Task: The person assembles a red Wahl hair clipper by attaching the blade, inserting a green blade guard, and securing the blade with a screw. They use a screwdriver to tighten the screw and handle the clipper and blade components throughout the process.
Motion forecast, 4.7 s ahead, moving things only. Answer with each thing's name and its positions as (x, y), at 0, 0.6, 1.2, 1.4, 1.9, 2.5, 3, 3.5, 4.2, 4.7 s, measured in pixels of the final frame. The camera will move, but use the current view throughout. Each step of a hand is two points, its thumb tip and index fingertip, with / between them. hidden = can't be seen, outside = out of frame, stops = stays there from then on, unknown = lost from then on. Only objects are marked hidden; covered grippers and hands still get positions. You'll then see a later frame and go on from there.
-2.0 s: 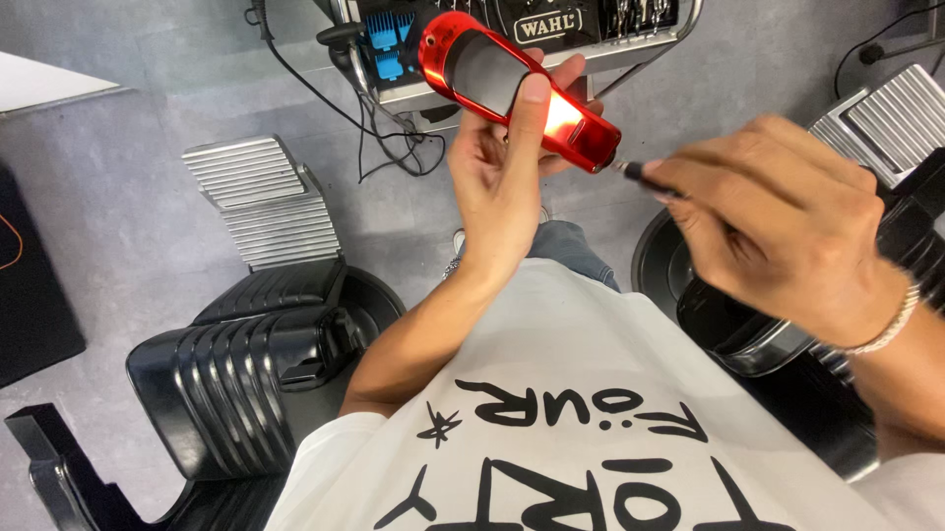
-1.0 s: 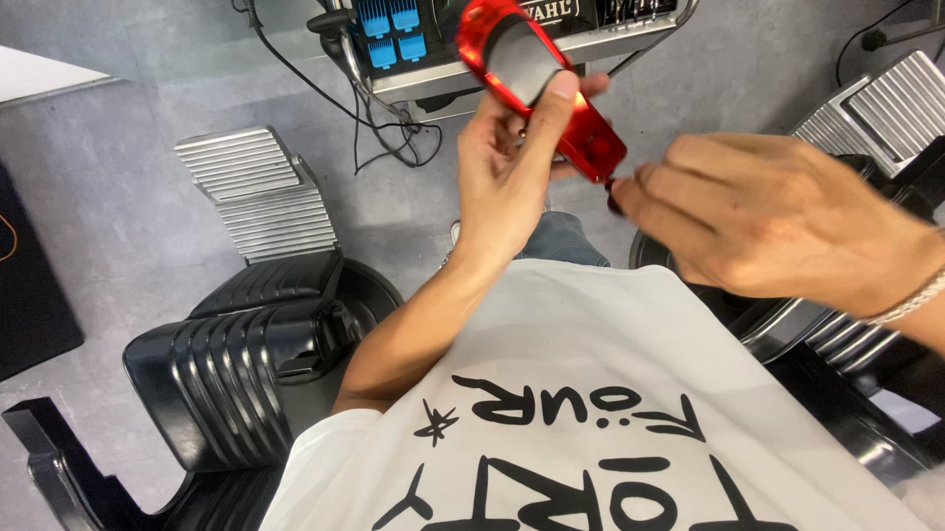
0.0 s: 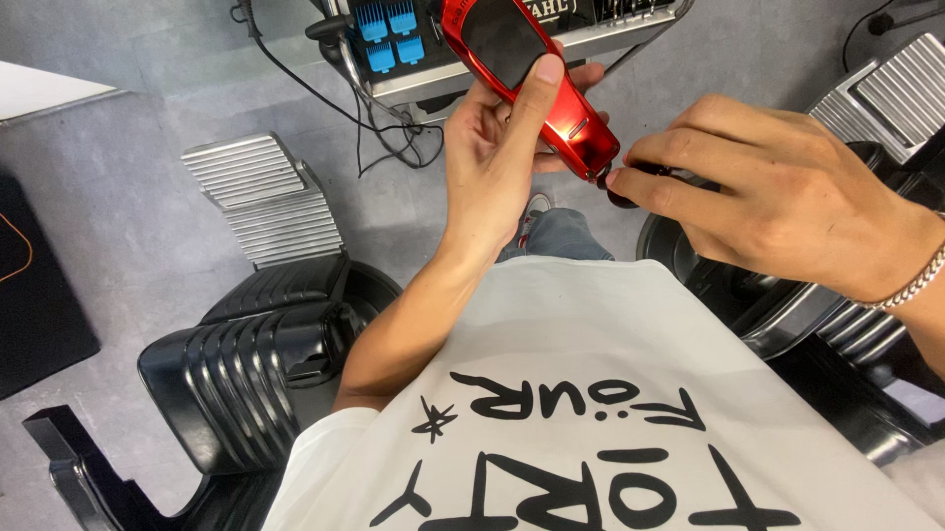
red hair clipper: (532, 77) (534, 79) (559, 91) (535, 80) (508, 71) (554, 79) (556, 85) (557, 80) (520, 70) (540, 73)
small black screwdriver: (626, 186) (624, 187) (608, 203) (604, 189) (656, 144) (636, 188) (631, 193) (615, 204) (639, 171) (633, 183)
left hand: (544, 73)/(565, 53) (547, 75)/(563, 65) (585, 89)/(592, 89) (551, 76)/(566, 70) (526, 78)/(534, 56) (568, 70)/(580, 63) (573, 78)/(585, 68) (577, 77)/(587, 69) (540, 70)/(553, 48) (557, 71)/(573, 60)
right hand: (688, 190)/(628, 172) (694, 197)/(624, 175) (670, 207)/(611, 188) (661, 199)/(628, 169) (660, 156)/(664, 141) (705, 198)/(636, 175) (695, 210)/(628, 179) (675, 196)/(628, 177) (664, 159)/(647, 158) (683, 177)/(634, 165)

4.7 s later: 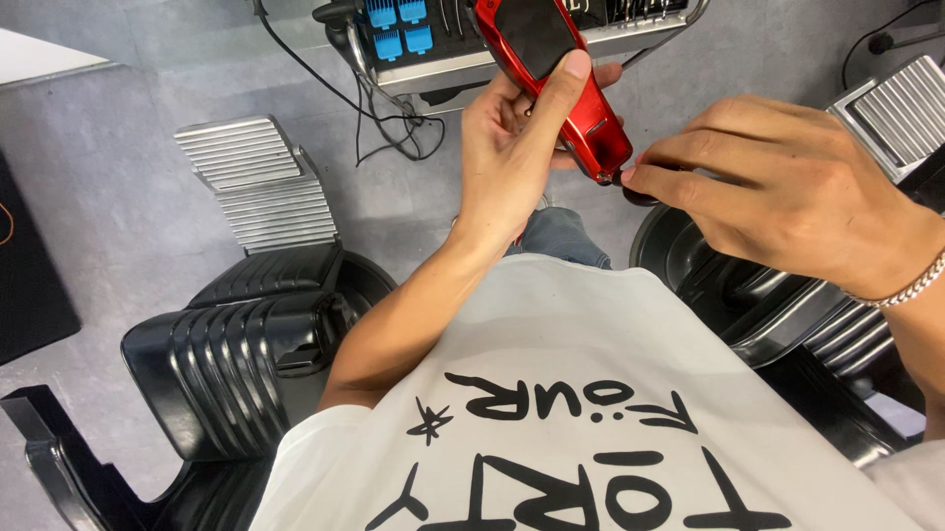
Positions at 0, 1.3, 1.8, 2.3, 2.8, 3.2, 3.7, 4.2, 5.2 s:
red hair clipper: (552, 71) (551, 78) (562, 83) (512, 62) (505, 56) (532, 56) (558, 71) (496, 70) (568, 72)
small black screwdriver: (641, 186) (629, 190) (628, 198) (626, 140) (649, 129) (620, 156) (613, 186) (623, 129) (622, 181)
left hand: (571, 69)/(585, 59) (568, 71)/(580, 68) (582, 76)/(594, 75) (529, 57)/(543, 39) (515, 47)/(533, 32) (544, 43)/(569, 47) (582, 63)/(592, 70) (516, 62)/(517, 36) (589, 63)/(602, 69)
right hand: (691, 183)/(644, 168) (674, 196)/(623, 183) (677, 216)/(621, 193) (620, 151)/(630, 136) (645, 133)/(645, 114) (672, 160)/(614, 158) (652, 211)/(606, 189) (604, 127)/(620, 127) (652, 216)/(615, 195)

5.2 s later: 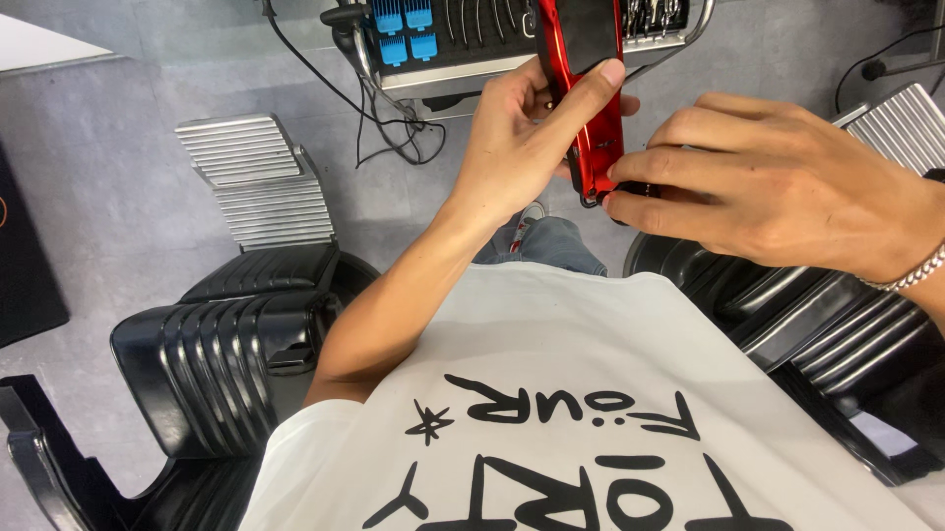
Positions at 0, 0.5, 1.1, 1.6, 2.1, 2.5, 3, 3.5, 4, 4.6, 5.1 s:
red hair clipper: (583, 81) (585, 84) (572, 74) (546, 74) (576, 90) (593, 97) (580, 95) (521, 91) (554, 81) (578, 89) (576, 90)
small black screwdriver: (632, 189) (632, 189) (616, 189) (643, 166) (634, 190) (631, 204) (617, 204) (637, 157) (642, 189) (633, 198) (619, 204)
left hand: (605, 73)/(615, 80) (604, 78)/(616, 88) (590, 68)/(602, 69) (564, 67)/(578, 63) (600, 86)/(608, 97) (615, 97)/(616, 113) (604, 95)/(608, 103) (543, 89)/(540, 63) (568, 70)/(583, 68) (604, 86)/(612, 94) (604, 87)/(608, 92)
right hand: (659, 224)/(625, 202) (680, 218)/(621, 196) (670, 192)/(639, 174) (668, 168)/(650, 158) (687, 215)/(629, 192) (667, 224)/(623, 206) (670, 218)/(626, 192) (629, 157)/(635, 163) (670, 174)/(641, 172) (692, 216)/(633, 191) (679, 210)/(632, 188)

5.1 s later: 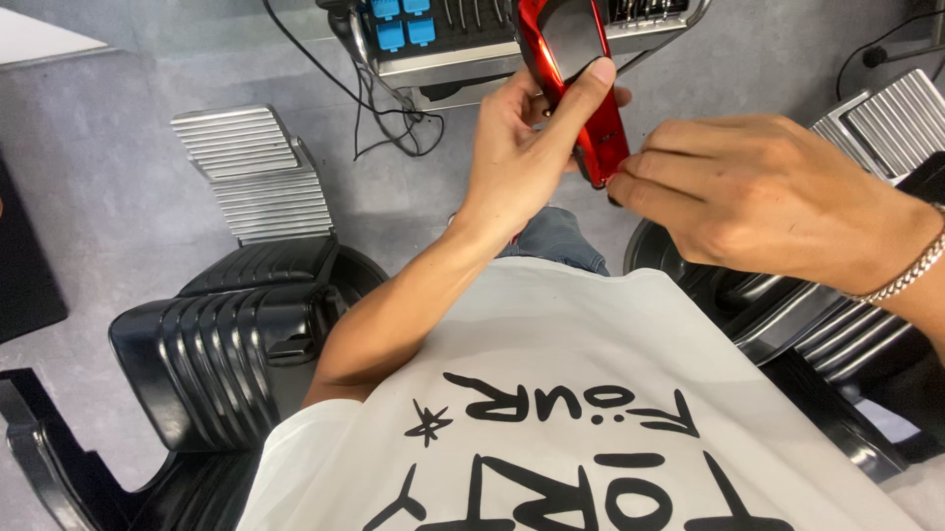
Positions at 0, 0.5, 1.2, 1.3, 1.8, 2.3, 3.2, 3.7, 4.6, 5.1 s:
red hair clipper: (573, 77) (523, 60) (513, 64) (513, 64) (516, 68) (513, 88) (521, 75) (552, 59) (599, 190) (610, 184)
small black screwdriver: (617, 195) (635, 153) (630, 143) (629, 142) (625, 138) (695, 143) (626, 36) outside (725, 178) (735, 169)
left hand: (601, 74)/(606, 79) (556, 58)/(561, 48) (546, 70)/(549, 66) (545, 72)/(548, 67) (547, 71)/(541, 58) (544, 94)/(542, 92) (539, 73)/(526, 68) (572, 67)/(548, 50) (611, 219)/(599, 146) (632, 210)/(611, 163)
right hand: (678, 200)/(630, 178) (622, 146)/(638, 141) (613, 128)/(618, 150) (615, 129)/(616, 148) (609, 126)/(611, 144) (693, 134)/(695, 132) (540, 48)/(544, 49) outside/(573, 3) (647, 158)/(668, 153) (656, 165)/(680, 160)

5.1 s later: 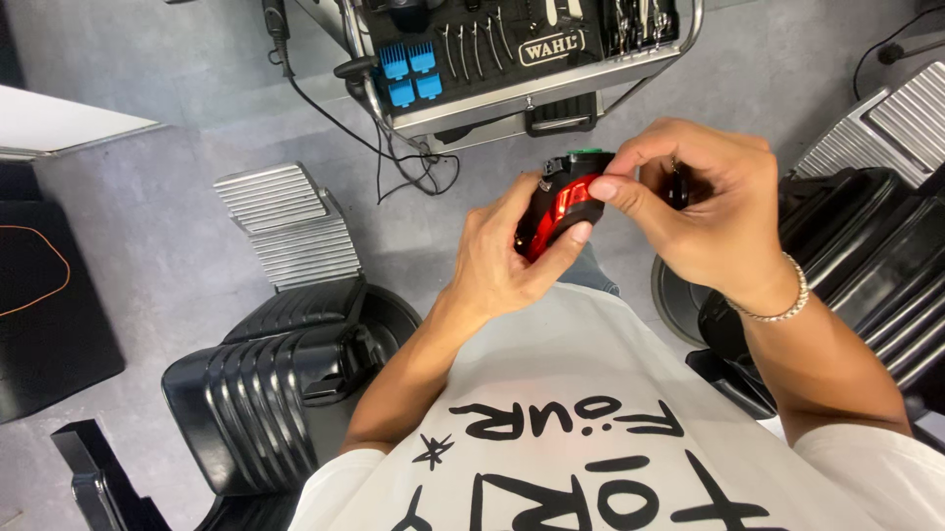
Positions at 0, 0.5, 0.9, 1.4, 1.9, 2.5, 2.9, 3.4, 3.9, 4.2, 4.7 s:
red hair clipper: (561, 207) (567, 196) (562, 201) (551, 190) (552, 186) (553, 183) (551, 181) (548, 175) stops
small black screwdriver: (675, 183) (678, 182) (685, 160) (645, 161) (613, 178) (604, 174) (596, 183) (599, 183) (621, 177) (608, 192) (603, 180)
small metal screw: hidden (599, 163) (581, 152) (555, 144) (559, 152) (565, 150) (566, 152) (561, 146) (574, 154) (571, 150) (564, 153)
left hand: (585, 230)/(561, 185) (588, 216)/(569, 183) (579, 203)/(572, 190) (570, 192)/(555, 163) (572, 198)/(551, 169) (573, 197)/(549, 181) (575, 199)/(550, 170) (571, 190)/(544, 163) (576, 195)/(543, 157) (575, 195)/(536, 152) (570, 193)/(531, 151)
right hand: (599, 185)/(621, 179) (607, 168)/(619, 156) (678, 141)/(671, 118) (642, 164)/(659, 140) (622, 177)/(624, 158) (651, 167)/(615, 158) (634, 177)/(606, 168) (590, 210)/(605, 130) (610, 185)/(630, 145) (576, 211)/(603, 148) (593, 185)/(594, 142)

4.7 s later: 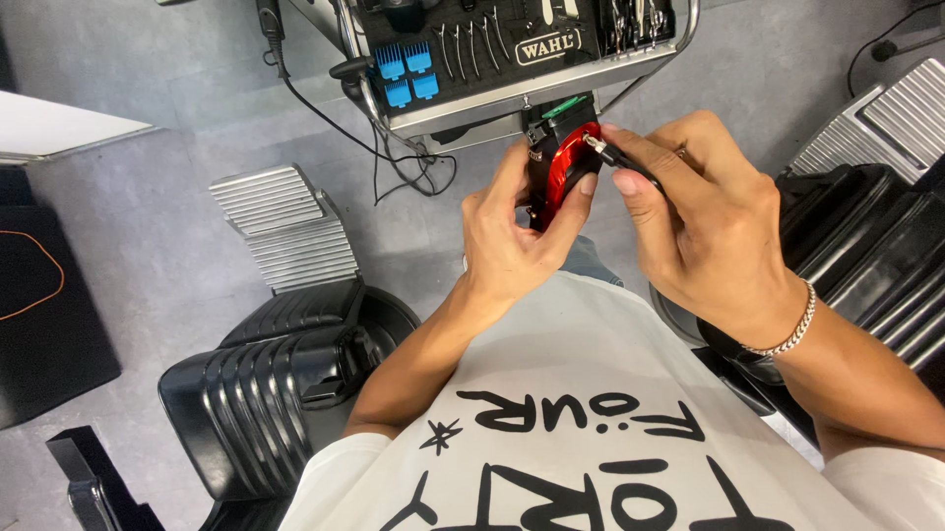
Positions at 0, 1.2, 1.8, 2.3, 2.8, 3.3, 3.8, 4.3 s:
small black screwdriver: (626, 164) (683, 160) (627, 165) (617, 153) (624, 161) (636, 156) (629, 159) (611, 165)
left hand: (588, 181)/(548, 139) (589, 175)/(564, 155) (593, 186)/(565, 155) (589, 188)/(564, 162) (576, 172)/(531, 122) (585, 178)/(559, 151) (585, 181)/(559, 151) (585, 182)/(553, 167)
right hand: (616, 169)/(617, 125) (657, 165)/(682, 148) (609, 187)/(644, 163) (632, 181)/(618, 165) (628, 150)/(634, 167) (654, 155)/(643, 149) (649, 165)/(626, 154) (620, 154)/(623, 143)

